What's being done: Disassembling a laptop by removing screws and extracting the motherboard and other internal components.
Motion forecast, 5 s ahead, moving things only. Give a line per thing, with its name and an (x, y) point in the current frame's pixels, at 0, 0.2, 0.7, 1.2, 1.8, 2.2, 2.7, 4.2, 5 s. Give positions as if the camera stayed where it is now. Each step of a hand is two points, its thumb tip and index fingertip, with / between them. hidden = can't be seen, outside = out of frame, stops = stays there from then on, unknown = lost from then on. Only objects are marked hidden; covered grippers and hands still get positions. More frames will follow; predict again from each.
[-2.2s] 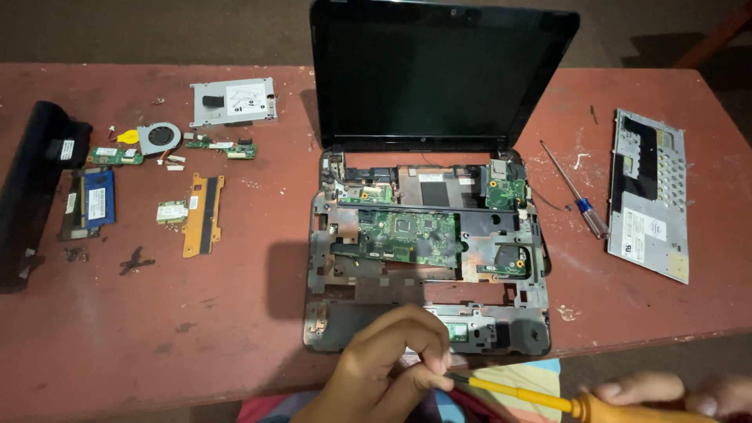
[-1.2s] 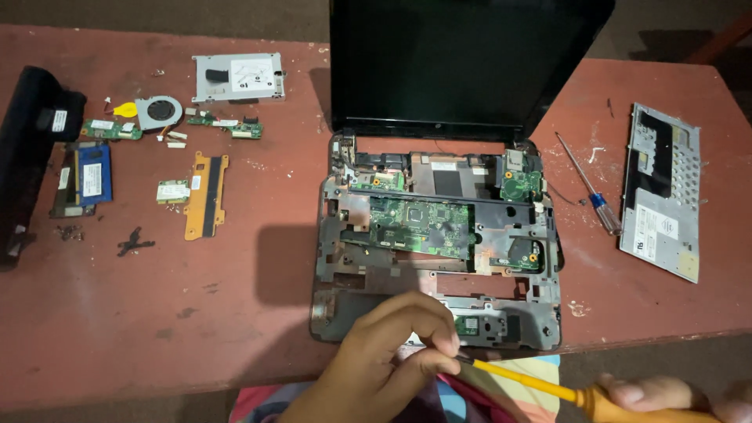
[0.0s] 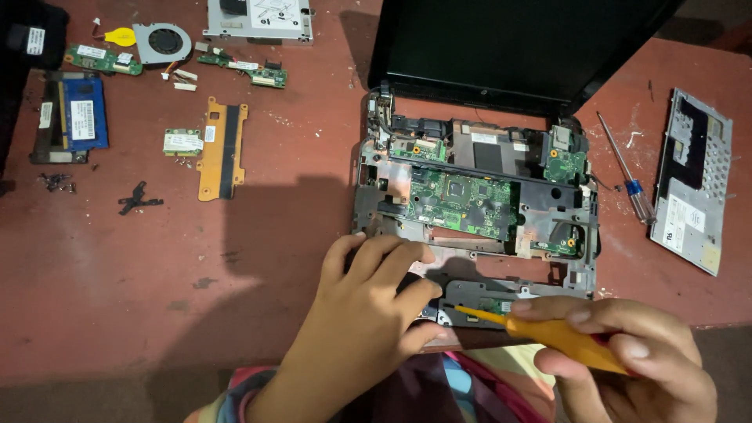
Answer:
yellow screwdriver with red cap: (541, 331) (531, 339) (531, 319) (527, 308) (513, 315) (541, 306) (547, 286) (556, 341) (564, 313)
gray laptop top frame with touchpad bracket: (472, 255) (472, 257) (472, 247) (473, 243) (478, 246) (481, 238) (484, 235) (484, 243) (472, 234)
left hand: (445, 344)/(428, 296) (434, 338)/(423, 298) (438, 331)/(429, 291) (432, 329)/(430, 290) (436, 331)/(425, 285) (447, 318)/(425, 278) (453, 317)/(435, 269) (453, 322)/(442, 257) (445, 313)/(441, 253)
right hand: (553, 353)/(619, 337) (519, 371)/(556, 367) (545, 344)/(539, 326) (581, 329)/(547, 297) (551, 332)/(531, 321) (576, 326)/(553, 287) (585, 299)/(558, 279) (568, 344)/(544, 321) (581, 323)/(549, 297)

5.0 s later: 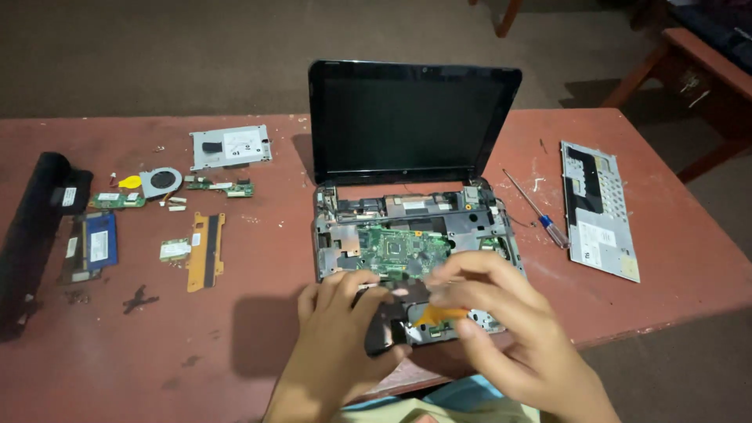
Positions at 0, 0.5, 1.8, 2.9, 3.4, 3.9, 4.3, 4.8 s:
yellow screwdriver with red cap: (439, 314) (451, 314) (439, 322) (426, 321) (427, 307) (413, 295) (429, 299) (438, 308)
right hand: (450, 318)/(429, 305) (445, 324)/(444, 302) (455, 331)/(446, 326) (439, 332)/(427, 312) (445, 306)/(424, 296) (425, 289)/(411, 287) (446, 297)/(419, 282) (445, 313)/(435, 297)

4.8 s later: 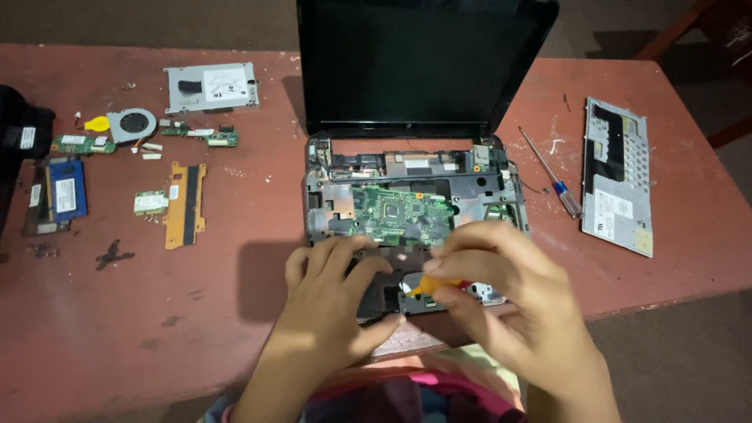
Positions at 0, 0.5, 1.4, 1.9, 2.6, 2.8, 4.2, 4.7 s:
yellow screwdriver with red cap: (435, 284) (428, 296) (410, 292) (419, 303) (419, 311) (413, 302) (411, 312) (437, 302)
left hand: (399, 320)/(386, 272) (396, 322)/(385, 272) (393, 318)/(366, 270) (392, 324)/(371, 275) (392, 324)/(376, 273) (391, 323)/(371, 276) (390, 322)/(373, 273) (395, 323)/(377, 267)
right hand: (442, 290)/(432, 271) (427, 319)/(423, 309) (422, 307)/(414, 311) (411, 329)/(414, 312) (424, 339)/(405, 339) (423, 324)/(413, 309) (406, 326)/(412, 321) (442, 314)/(443, 288)

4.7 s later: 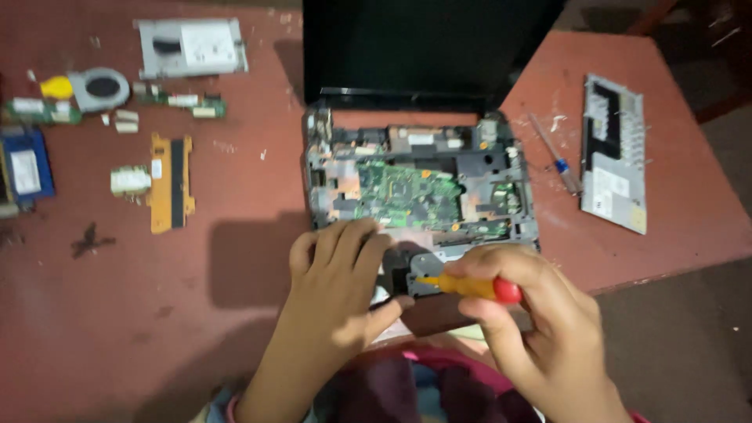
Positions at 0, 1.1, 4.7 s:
yellow screwdriver with red cap: (468, 286) (628, 316) (540, 193)
gray laptop top frame with touchpad bracket: (423, 230) (491, 255) (636, 153)
left hand: (406, 305)/(389, 249) (404, 302)/(391, 251) (388, 213)/(382, 178)
right hand: (474, 298)/(473, 271) (628, 285)/(620, 258) (523, 231)/(527, 224)

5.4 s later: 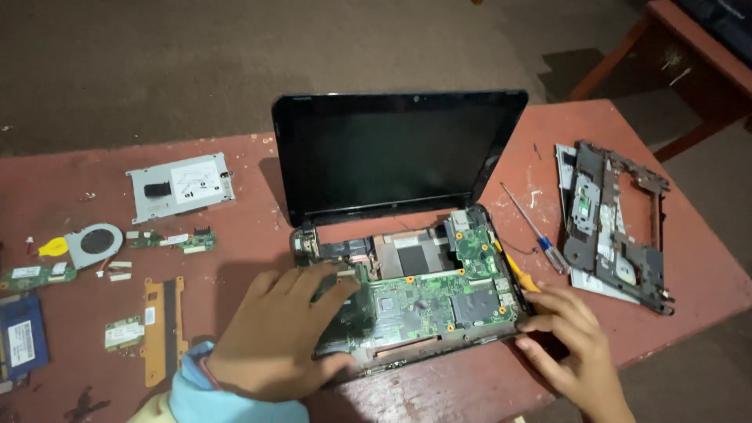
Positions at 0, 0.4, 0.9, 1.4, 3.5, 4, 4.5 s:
green laptop motherboard: (425, 305) (425, 305) (434, 324) (440, 327) outside (429, 355) (438, 395)
left hand: (351, 363)/(356, 282) (361, 373)/(358, 296) (365, 378)/(357, 307) (376, 394)/(370, 319) unknown
right hand: (519, 336)/(523, 329) (526, 345)/(537, 347) (529, 335)/(540, 344) (531, 331)/(539, 340) outside (437, 396)/(428, 315) outside/(442, 383)

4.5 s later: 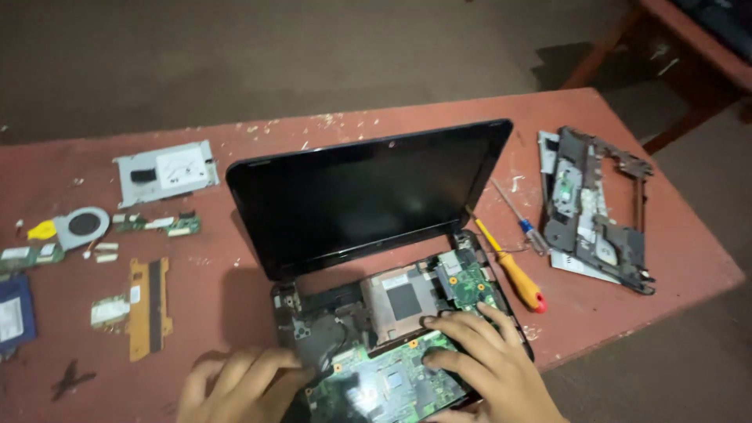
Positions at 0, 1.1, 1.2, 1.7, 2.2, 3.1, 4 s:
green laptop motherboard: (417, 370) (423, 359) (423, 359) (517, 340) (429, 358) (428, 348) (424, 355)
left hand: (307, 402)/(311, 371) (356, 350)/(365, 341) (360, 358)/(366, 339) (368, 359)/(375, 335) (346, 381)/(365, 337) (329, 345)/(349, 331) (345, 348)/(367, 333)
right hand: (425, 411)/(424, 361) (430, 402)/(434, 369) (426, 411)/(436, 372) (536, 386)/(534, 367) (445, 421)/(448, 337) (437, 412)/(440, 335) (438, 416)/(432, 340)

